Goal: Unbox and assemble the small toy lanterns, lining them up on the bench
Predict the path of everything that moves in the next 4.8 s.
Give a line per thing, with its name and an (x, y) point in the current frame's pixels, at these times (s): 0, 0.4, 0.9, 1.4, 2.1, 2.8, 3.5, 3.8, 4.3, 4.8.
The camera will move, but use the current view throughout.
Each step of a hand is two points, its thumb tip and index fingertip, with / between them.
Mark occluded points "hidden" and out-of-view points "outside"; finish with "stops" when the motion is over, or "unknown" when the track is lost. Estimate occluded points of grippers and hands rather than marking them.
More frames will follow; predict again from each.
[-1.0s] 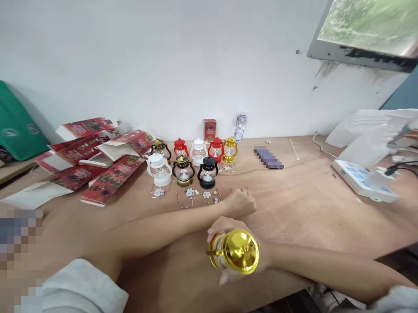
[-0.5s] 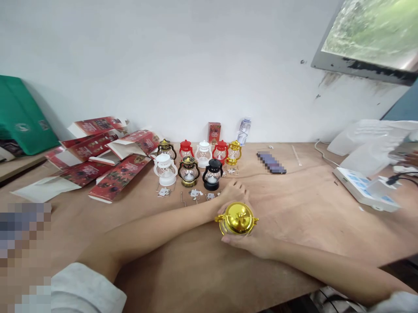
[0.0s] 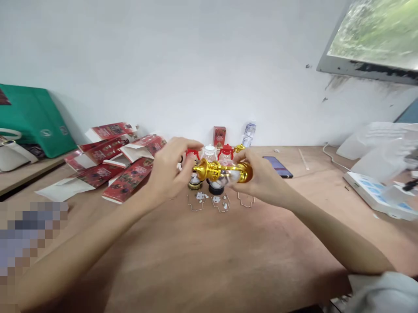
gold toy lantern: (222, 171) (205, 164) (200, 162) (199, 160) (196, 155) (196, 152) (201, 157) (202, 159) (203, 160) (204, 163)
small white battery pull tab: hidden hidden hidden (207, 158) (235, 143) (248, 195) (245, 197) stops
left hand: (191, 154)/(201, 149) (202, 177)/(201, 157) (203, 177)/(206, 157) (203, 175)/(204, 155) (199, 167)/(198, 149) (199, 165)/(197, 147) (200, 168)/(200, 151) (199, 169)/(202, 152) (201, 171)/(205, 153) (200, 172)/(205, 156)
right hand: (231, 184)/(235, 167) (210, 173)/(209, 155) (211, 158)/(210, 161) (210, 156)/(211, 162) (237, 139)/(233, 139) (230, 166)/(243, 176) (235, 151)/(234, 155) (220, 159)/(218, 163) (216, 162)/(212, 161) (221, 162)/(217, 169)

